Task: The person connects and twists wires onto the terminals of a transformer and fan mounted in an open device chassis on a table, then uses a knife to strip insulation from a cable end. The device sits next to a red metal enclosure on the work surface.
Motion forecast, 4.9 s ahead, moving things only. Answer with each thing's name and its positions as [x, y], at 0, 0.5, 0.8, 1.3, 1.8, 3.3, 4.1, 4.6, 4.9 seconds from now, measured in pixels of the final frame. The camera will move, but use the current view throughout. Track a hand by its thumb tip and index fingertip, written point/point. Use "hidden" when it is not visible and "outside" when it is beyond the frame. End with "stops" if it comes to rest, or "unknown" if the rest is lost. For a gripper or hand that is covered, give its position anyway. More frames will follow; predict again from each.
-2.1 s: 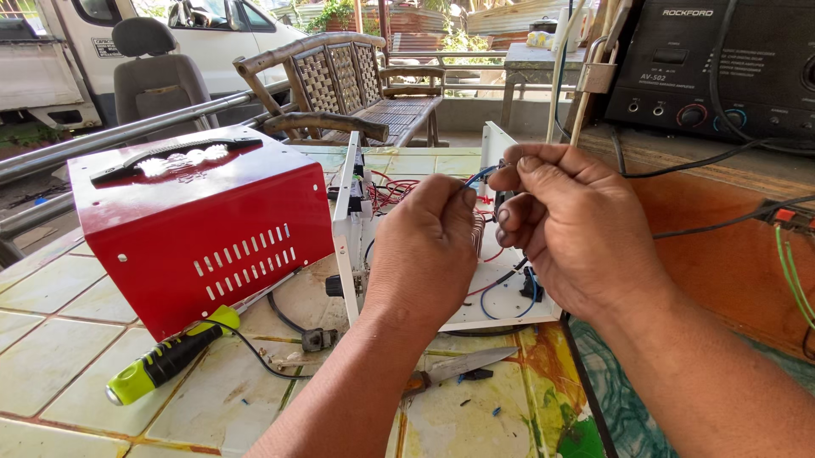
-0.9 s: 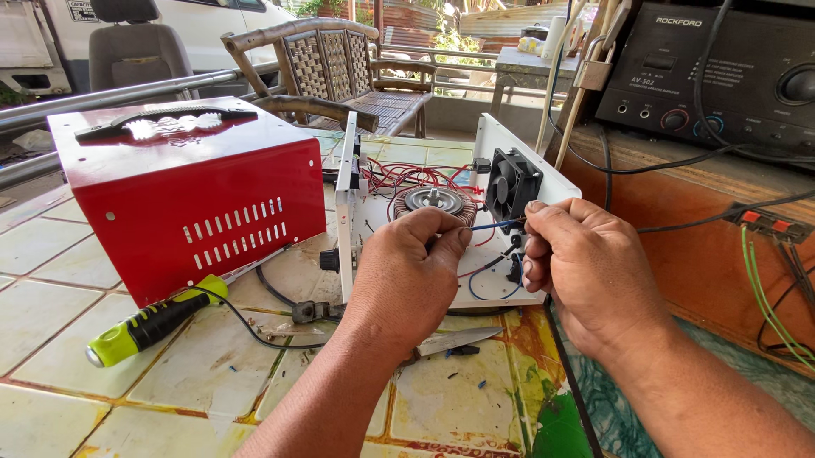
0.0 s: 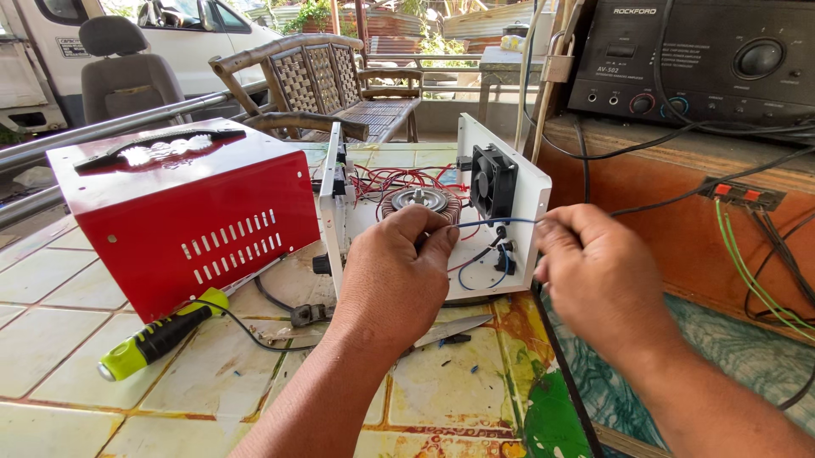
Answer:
short blue wire: [494, 220] [507, 189] [478, 221] [476, 194] [469, 177] [437, 204] [450, 236] [433, 225] [406, 223]
left hand: [450, 231]/[446, 234] [421, 225]/[423, 236] [414, 255]/[414, 262] [437, 237]/[442, 233] [445, 251]/[452, 232] [406, 259]/[416, 277] [432, 288]/[438, 300] [388, 254]/[392, 258] [380, 258]/[393, 257]
right hand: [538, 226]/[528, 238] [607, 205]/[592, 217] [551, 262]/[547, 254] [466, 254]/[453, 261] [451, 229]/[442, 236] [477, 246]/[462, 220] [488, 250]/[466, 242] [498, 249]/[489, 254] [461, 280]/[453, 283]

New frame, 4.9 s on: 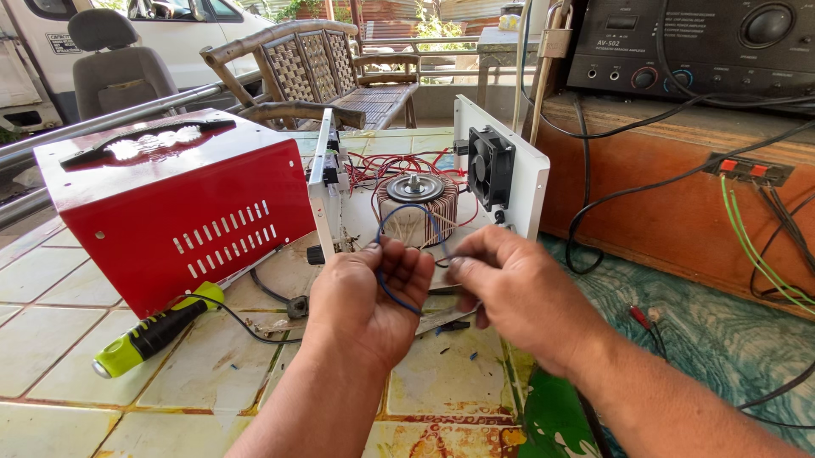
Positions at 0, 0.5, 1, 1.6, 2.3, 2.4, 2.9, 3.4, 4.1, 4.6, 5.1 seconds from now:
short blue wire: [397, 210] [379, 188] [443, 247] [439, 323] [429, 344] [430, 347] [420, 268] [428, 274] [437, 256] [435, 254] [460, 227]
left hand: [372, 246]/[386, 245] [389, 247]/[397, 245] [417, 288]/[430, 295] [441, 268]/[459, 279] [404, 267]/[419, 263] [399, 272]/[415, 272] [400, 281]/[406, 267] [421, 294]/[435, 290] [423, 278]/[445, 272] [431, 282]/[450, 276] [438, 267]/[451, 271]
right hand: [454, 265]/[447, 269] [467, 260]/[453, 271] [466, 233]/[459, 225] [453, 264]/[466, 277] [450, 256]/[454, 268] [453, 258]/[458, 268] [456, 248]/[457, 256] [449, 234]/[453, 241] [436, 205]/[445, 207] [443, 185]/[437, 180] [474, 238]/[478, 229]

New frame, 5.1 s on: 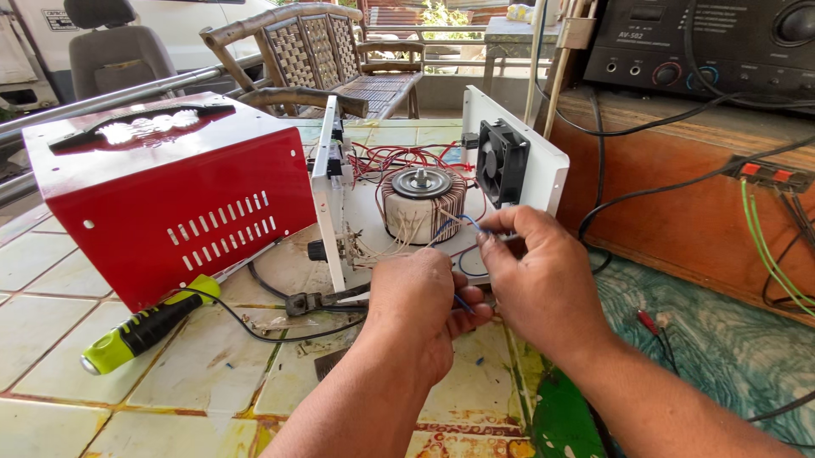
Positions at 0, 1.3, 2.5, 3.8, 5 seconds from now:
short blue wire: [469, 226] [484, 227] [493, 231] [465, 231] [469, 233]
left hand: [443, 267]/[457, 271] [432, 246]/[445, 242] [454, 266]/[452, 272] [468, 277]/[468, 270] [463, 262]/[462, 271]
right hand: [483, 238]/[488, 229] [502, 275]/[496, 264] [501, 247]/[491, 237] [487, 263]/[468, 261] [492, 274]/[471, 257]

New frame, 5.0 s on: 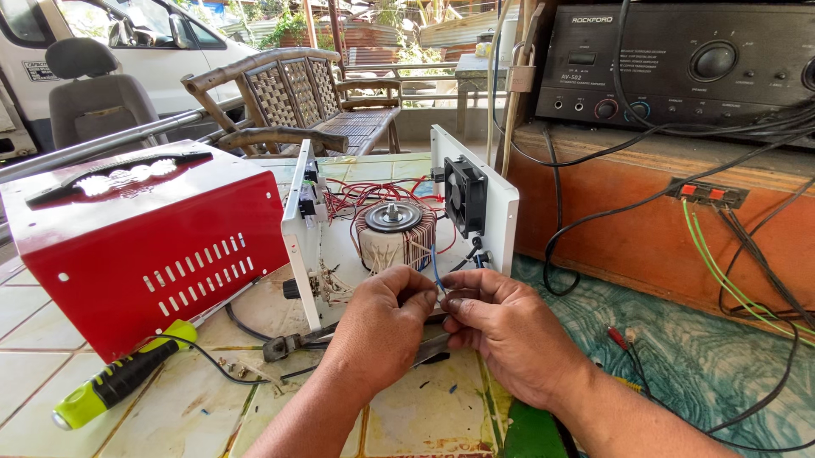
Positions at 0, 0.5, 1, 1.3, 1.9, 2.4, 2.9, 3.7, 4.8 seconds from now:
short blue wire: [436, 265] [430, 257] [429, 253] [419, 252] [433, 255] [437, 251] stops
left hand: [431, 293]/[432, 301] [448, 287]/[444, 304] [437, 268]/[431, 291] [430, 269]/[433, 290] [443, 282]/[442, 293] [443, 287]/[441, 292] [441, 291]/[441, 296] [444, 293]/[442, 297] [438, 297]/[440, 303]
right hand: [459, 302]/[439, 287] [451, 302]/[440, 276] [446, 289]/[436, 296] [454, 297]/[455, 294] [451, 296]/[450, 301] [449, 294]/[448, 297] [454, 285]/[446, 298] [455, 280]/[447, 290] [452, 284]/[444, 298]

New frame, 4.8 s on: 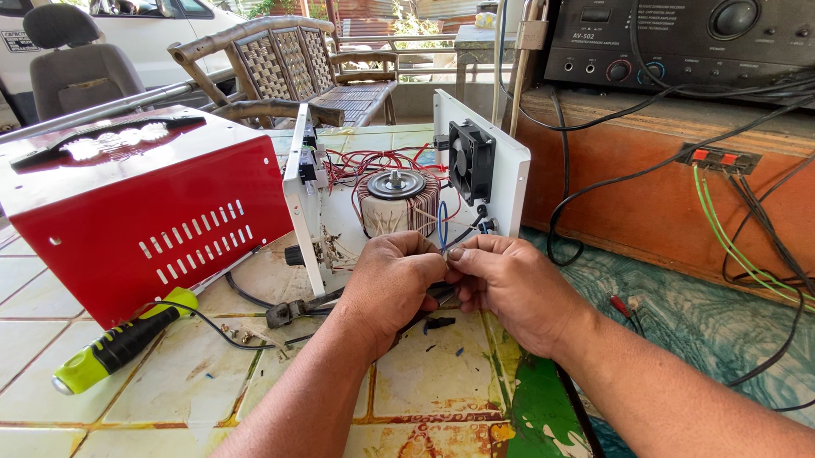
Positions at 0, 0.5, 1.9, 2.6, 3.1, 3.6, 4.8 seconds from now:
short blue wire: [443, 219] [443, 221] [451, 225] [448, 207] [444, 208] [417, 223] [450, 223]
left hand: [442, 264]/[444, 271] [455, 261]/[448, 266] [438, 261]/[436, 254] [444, 262]/[444, 263] [447, 258]/[450, 264] [412, 234]/[417, 243] [441, 255]/[444, 260]
right hand: [457, 251]/[448, 266] [463, 252]/[455, 259] [457, 255]/[452, 256] [458, 251]/[448, 264] [468, 252]/[454, 263] [417, 197]/[418, 177] [450, 259]/[442, 257]

